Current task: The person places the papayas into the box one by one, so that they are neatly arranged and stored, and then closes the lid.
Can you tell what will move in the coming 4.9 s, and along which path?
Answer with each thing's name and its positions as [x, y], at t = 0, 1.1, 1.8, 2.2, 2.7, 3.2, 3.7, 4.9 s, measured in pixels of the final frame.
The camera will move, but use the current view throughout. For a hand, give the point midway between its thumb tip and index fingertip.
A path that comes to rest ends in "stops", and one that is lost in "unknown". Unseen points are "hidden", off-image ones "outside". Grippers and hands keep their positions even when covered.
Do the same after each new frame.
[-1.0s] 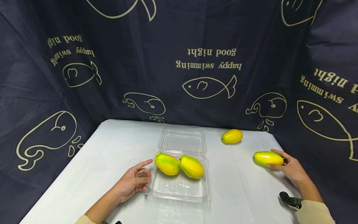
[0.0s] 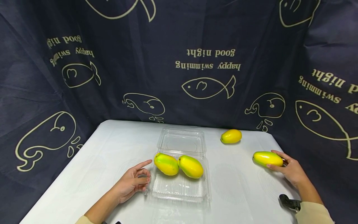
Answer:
yellow-green papaya: [267, 159] [266, 162] [261, 164] [257, 166] [252, 169] [246, 169] [238, 170] [228, 171]
right hand: [271, 159] [270, 162] [264, 165] [261, 167] [257, 169] [251, 169] [243, 171] [234, 173]

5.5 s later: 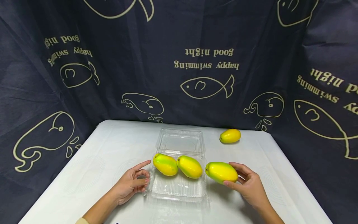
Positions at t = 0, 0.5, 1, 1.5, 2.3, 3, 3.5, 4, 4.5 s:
yellow-green papaya: [222, 172] [217, 173] [213, 174] [208, 174] [201, 174] [197, 174] [195, 173] [191, 174] [187, 175]
right hand: [228, 173] [223, 174] [218, 174] [214, 175] [207, 174] [202, 174] [199, 174] [195, 175] [191, 176]

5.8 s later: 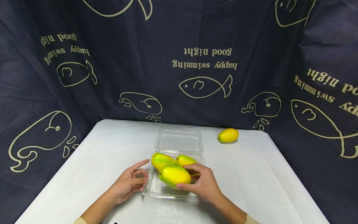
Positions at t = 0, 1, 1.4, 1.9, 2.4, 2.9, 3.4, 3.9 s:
yellow-green papaya: [175, 177] [170, 178] [168, 178] [166, 178] [165, 179] [164, 180] stops
right hand: [179, 177] [174, 178] [172, 178] [170, 180] [170, 181] [169, 182] stops

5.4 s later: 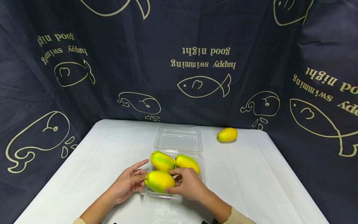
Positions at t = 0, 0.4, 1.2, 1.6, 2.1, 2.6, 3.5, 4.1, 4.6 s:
right hand: [166, 184] [166, 184] [169, 183] [173, 180] [178, 179] [189, 175] [206, 162] [212, 157] [217, 154]

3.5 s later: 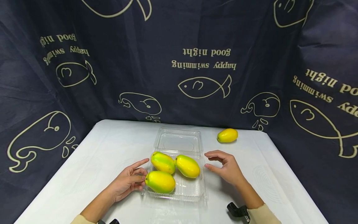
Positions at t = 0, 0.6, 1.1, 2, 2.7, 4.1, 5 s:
right hand: [206, 162] [213, 158] [218, 155] [226, 149] [233, 145] [237, 140] [237, 136]

